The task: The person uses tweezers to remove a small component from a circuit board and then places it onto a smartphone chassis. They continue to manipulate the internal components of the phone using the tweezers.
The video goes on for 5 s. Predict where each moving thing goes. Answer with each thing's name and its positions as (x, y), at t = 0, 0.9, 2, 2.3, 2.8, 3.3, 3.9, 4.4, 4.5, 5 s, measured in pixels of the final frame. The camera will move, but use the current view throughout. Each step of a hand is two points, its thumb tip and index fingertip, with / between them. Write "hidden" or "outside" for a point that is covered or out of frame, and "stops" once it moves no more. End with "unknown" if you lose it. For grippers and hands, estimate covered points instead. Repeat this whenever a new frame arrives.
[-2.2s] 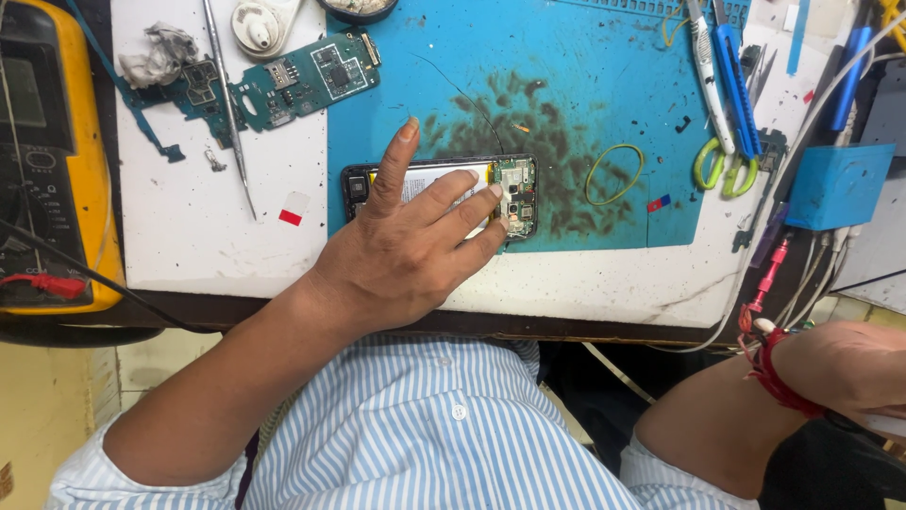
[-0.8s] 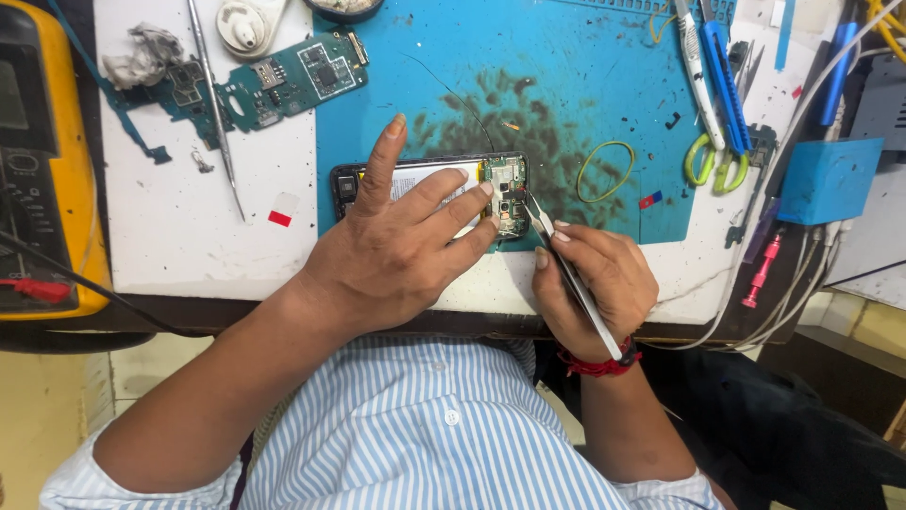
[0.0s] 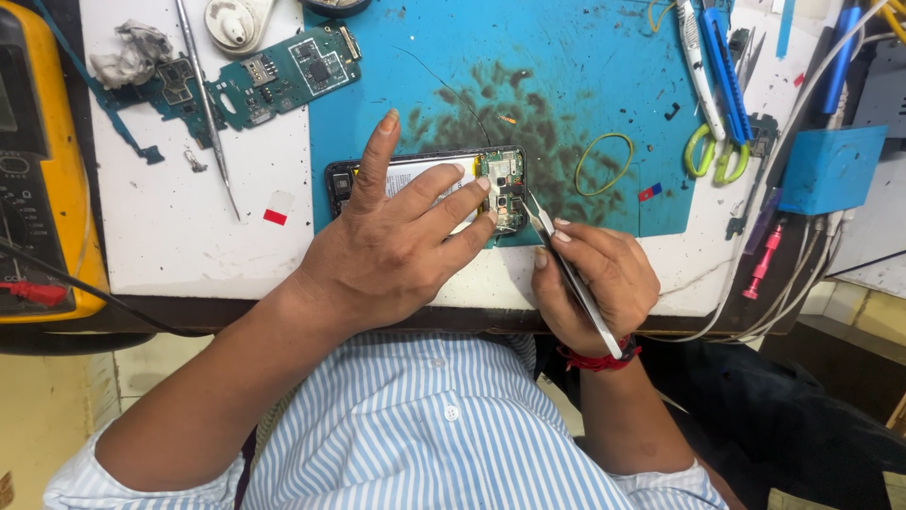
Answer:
metal tweezers: (572, 273) (565, 281) (560, 281) (571, 278) (573, 278) (587, 281) (577, 278) (573, 278) (574, 277) (594, 288)
right hand: (540, 249)/(558, 236) (528, 256)/(546, 243) (529, 257)/(543, 243) (528, 256)/(541, 240) (533, 252)/(541, 237) (548, 246)/(557, 243) (533, 252)/(538, 241) (534, 251)/(543, 244) (534, 251)/(540, 244) (555, 243)/(564, 245)

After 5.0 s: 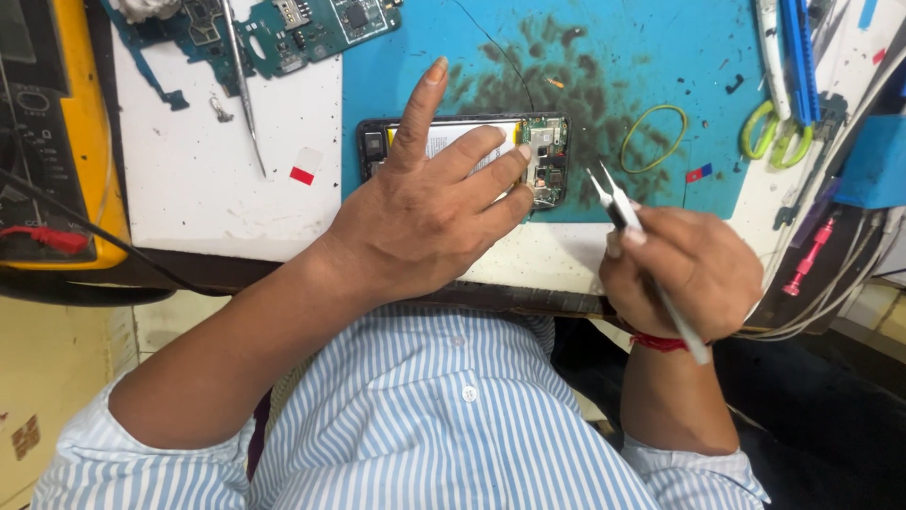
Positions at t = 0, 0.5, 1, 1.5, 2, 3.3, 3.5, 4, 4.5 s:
metal tweezers: (650, 269) (648, 223) (636, 228) (668, 224) (674, 195) (660, 52) (635, 48) (719, 180) (605, 231)
opened smartphone chassis with battery: (462, 164) (462, 162) (462, 162) (464, 165) (460, 165) (461, 159) (461, 159) (478, 166) (504, 199)
small green motherboard with copper foil backing: (545, 159) (545, 159) (545, 159) (545, 159) (545, 159) (545, 159) (545, 159) (555, 160) (532, 137)
left hand: (510, 199)/(520, 184) (516, 199)/(524, 184) (512, 200)/(520, 185) (516, 203)/(526, 187) (512, 204)/(514, 192) (513, 203)/(512, 188) (513, 202)/(513, 190) (506, 216)/(517, 117) (514, 262)/(473, 150)
right hand: (608, 218)/(620, 220) (641, 201)/(577, 190) (623, 200)/(555, 188) (599, 202)/(601, 186) (640, 158)/(616, 179) (592, 71)/(620, 35) (595, 58)/(624, 18) (679, 161)/(687, 121) (562, 203)/(591, 174)

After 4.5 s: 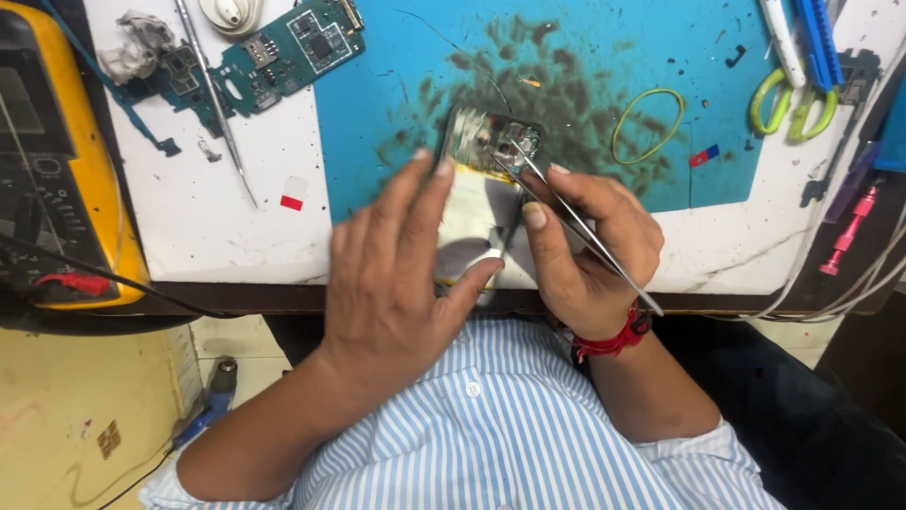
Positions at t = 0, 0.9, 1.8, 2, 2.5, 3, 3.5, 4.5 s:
metal tweezers: (580, 229) (552, 240) (514, 255) (515, 255) (519, 246) (598, 248) (556, 206) (679, 147)
small green motherboard with copper foil backing: (494, 143) (496, 143) (496, 143) (496, 143) (515, 141) (515, 143) (508, 141) (663, 108)
left hand: (496, 266)/(437, 161) (495, 243)/(430, 131) (482, 241)/(440, 113) (485, 245)/(438, 104) (454, 199)/(487, 70) (468, 154)/(498, 82) (478, 149)/(485, 116) (517, 277)/(464, 170)
right hand: (536, 204)/(559, 173) (497, 209)/(512, 188) (487, 226)/(482, 211) (487, 225)/(483, 209) (488, 219)/(485, 201) (555, 217)/(571, 190) (536, 195)/(537, 166) (656, 156)/(669, 108)

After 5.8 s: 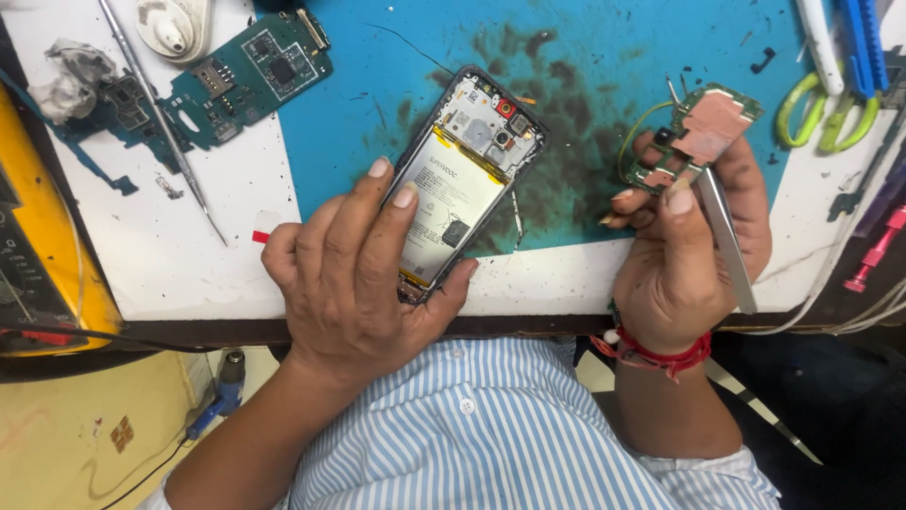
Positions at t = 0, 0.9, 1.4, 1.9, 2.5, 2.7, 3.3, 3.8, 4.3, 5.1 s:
metal tweezers: (712, 198) (709, 194) (710, 195) (709, 194) (713, 192) (763, 191) (827, 156) stops
small green motherboard with copper foil backing: (701, 136) (696, 133) (697, 132) (692, 134) (702, 131) (770, 132) (851, 113) (851, 107) (857, 103) (857, 103)
right hand: (683, 187)/(702, 136) (670, 188)/(702, 130) (666, 189)/(700, 131) (666, 188)/(702, 131) (673, 190)/(715, 128) (730, 186)/(767, 132) (810, 184)/(824, 109) (805, 181)/(833, 104) (798, 163)/(821, 101) (800, 158)/(822, 105)

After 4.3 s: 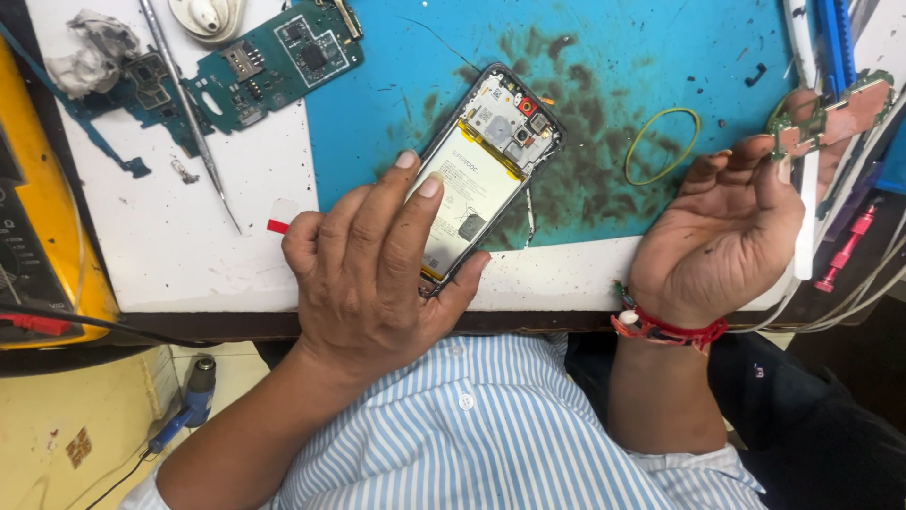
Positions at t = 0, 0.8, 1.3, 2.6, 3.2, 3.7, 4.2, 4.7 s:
metal tweezers: (810, 167) (806, 167) (805, 165) (798, 180) (740, 174) (719, 176) stops
small green motherboard with copper foil backing: (838, 118) (838, 118) (838, 116) (836, 124) (744, 107) (673, 112) stops
right hand: (786, 171)/(806, 115) (787, 166)/(806, 120) (787, 165)/(805, 119) (772, 165)/(814, 146) (715, 147)/(752, 112) (686, 143)/(703, 104) stops

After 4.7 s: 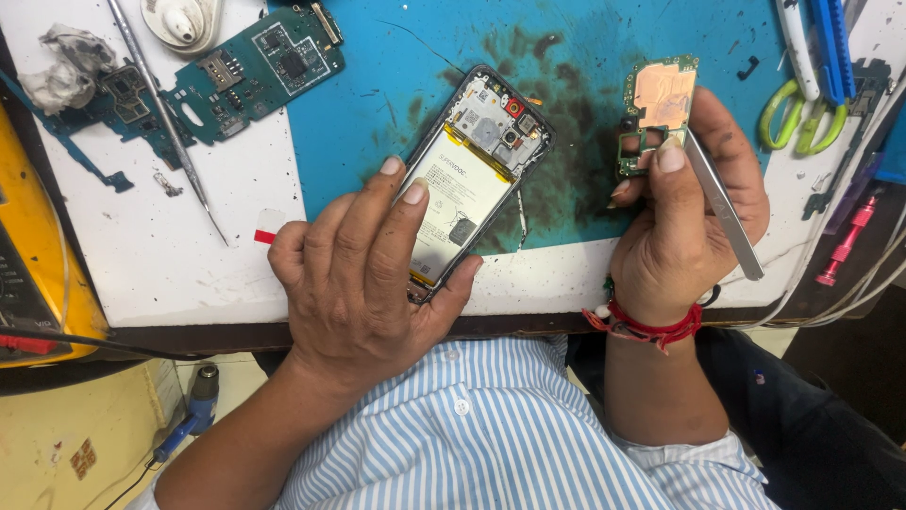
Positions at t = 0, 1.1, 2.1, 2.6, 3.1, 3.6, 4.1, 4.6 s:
metal tweezers: (709, 176) (705, 180) (704, 214) (620, 240) (615, 242) (612, 243) stops
small green motherboard with copper foil backing: (657, 111) (634, 122) (640, 111) stops
right hand: (674, 144)/(691, 104) (672, 136)/(680, 106) (672, 195)/(713, 150) (581, 205)/(599, 178) (571, 207)/(586, 190) stops

